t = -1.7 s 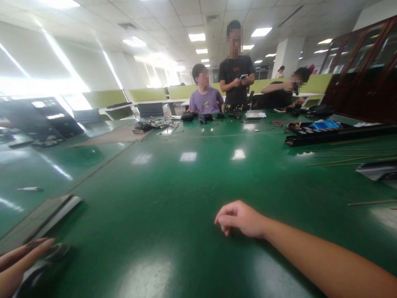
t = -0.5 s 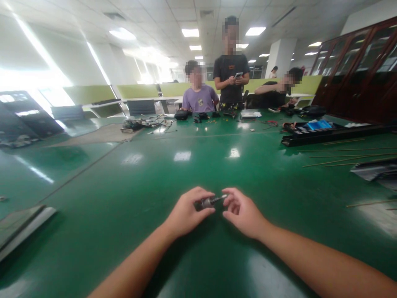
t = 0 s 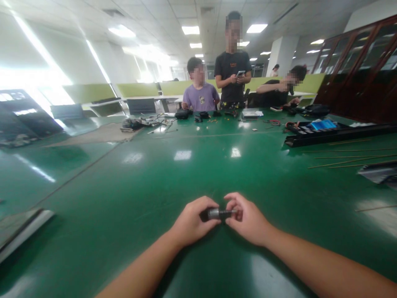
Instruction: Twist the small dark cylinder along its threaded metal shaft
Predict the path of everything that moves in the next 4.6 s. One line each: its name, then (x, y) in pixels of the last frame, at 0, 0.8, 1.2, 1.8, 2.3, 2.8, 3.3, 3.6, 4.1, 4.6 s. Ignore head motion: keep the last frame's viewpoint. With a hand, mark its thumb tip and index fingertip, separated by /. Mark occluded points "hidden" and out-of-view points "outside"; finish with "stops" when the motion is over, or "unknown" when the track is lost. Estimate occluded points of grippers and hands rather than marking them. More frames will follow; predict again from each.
right hand: (229, 221)/(225, 201) (227, 219)/(223, 215) (224, 219)/(222, 220) (225, 221)/(222, 221) (224, 219)/(221, 220) (224, 219)/(222, 221) stops

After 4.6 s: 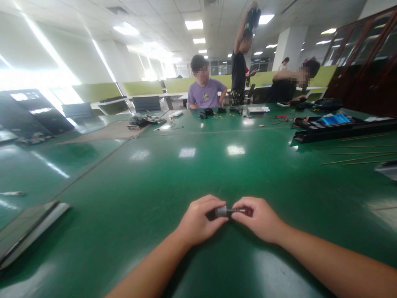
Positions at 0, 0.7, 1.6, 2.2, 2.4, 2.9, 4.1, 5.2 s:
dark cylinder on threaded metal shaft: (222, 212) (222, 212) (220, 210) (219, 209) (219, 209) (218, 208) (218, 206) (217, 205)
left hand: (226, 219)/(229, 207) (226, 219)/(229, 207) (225, 217)/(227, 205) (224, 216)/(226, 204) (223, 216)/(225, 204) (223, 214)/(225, 203) stops
right hand: (233, 215)/(233, 216) (233, 214)/(233, 216) (235, 213)/(234, 213) (234, 212)/(234, 212) (235, 212)/(235, 212) (235, 210)/(236, 211) stops

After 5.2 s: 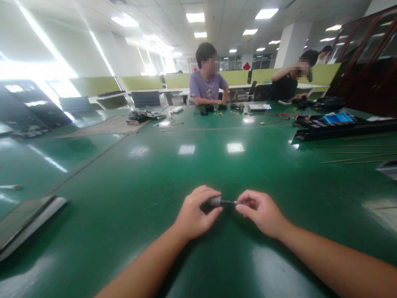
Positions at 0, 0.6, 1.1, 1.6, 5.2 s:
dark cylinder on threaded metal shaft: (216, 201) (215, 201) (215, 201) (207, 191) (123, 189)
left hand: (221, 208)/(223, 197) (220, 208)/(221, 196) (219, 207)/(221, 196) (214, 194)/(210, 186) (140, 188)/(132, 181)
right hand: (237, 207)/(238, 207) (237, 207)/(239, 206) (237, 207)/(238, 206) (238, 200)/(239, 208) (230, 239)/(223, 228)

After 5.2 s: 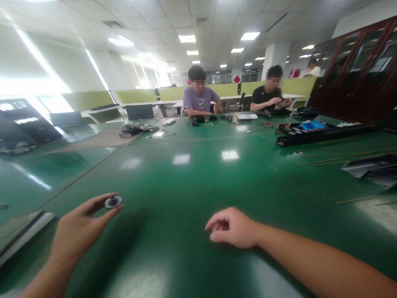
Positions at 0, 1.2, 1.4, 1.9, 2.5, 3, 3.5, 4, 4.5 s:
dark cylinder on threaded metal shaft: (113, 201) (210, 211) stops
left hand: (129, 200)/(122, 194) (212, 219)/(212, 207) stops
right hand: (211, 241)/(206, 232) (222, 216)/(217, 208) (221, 216)/(216, 210) (217, 214)/(216, 213) stops

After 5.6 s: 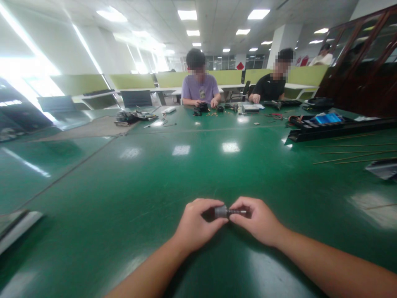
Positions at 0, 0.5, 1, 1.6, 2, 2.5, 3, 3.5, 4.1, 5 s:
dark cylinder on threaded metal shaft: (221, 212) (221, 211) (221, 211) (220, 211) (220, 210) (218, 207) (217, 207) (216, 206) stops
left hand: (225, 219)/(224, 207) (225, 219)/(224, 207) (225, 219)/(224, 207) (224, 218)/(223, 206) (224, 216)/(222, 204) (222, 215)/(219, 202) (221, 214)/(219, 201) (221, 213)/(218, 201) (220, 212)/(218, 201) (219, 210)/(216, 198)
right hand: (231, 217)/(231, 216) (231, 216)/(232, 216) (232, 217)/(233, 216) (233, 215)/(235, 214) (234, 214)/(235, 213) (235, 212)/(237, 212) (235, 211)/(238, 211) (236, 210)/(239, 210) (237, 210)/(240, 210) (239, 206)/(243, 208)

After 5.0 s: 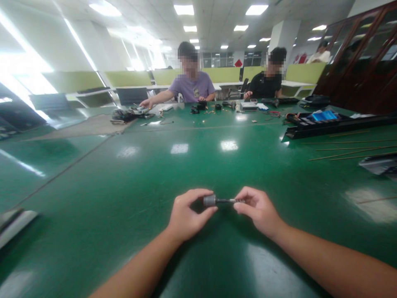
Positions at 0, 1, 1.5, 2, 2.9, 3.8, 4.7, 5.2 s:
dark cylinder on threaded metal shaft: (210, 200) hidden hidden (22, 266) (22, 266) (22, 266) (184, 225) (226, 214)
right hand: (235, 202)/(239, 204) (237, 194)/(235, 207) (231, 199)/(232, 207) (224, 224)/(219, 223) (229, 207)/(218, 223) (226, 218)/(219, 229) (226, 218)/(221, 220) (247, 186)/(244, 179)

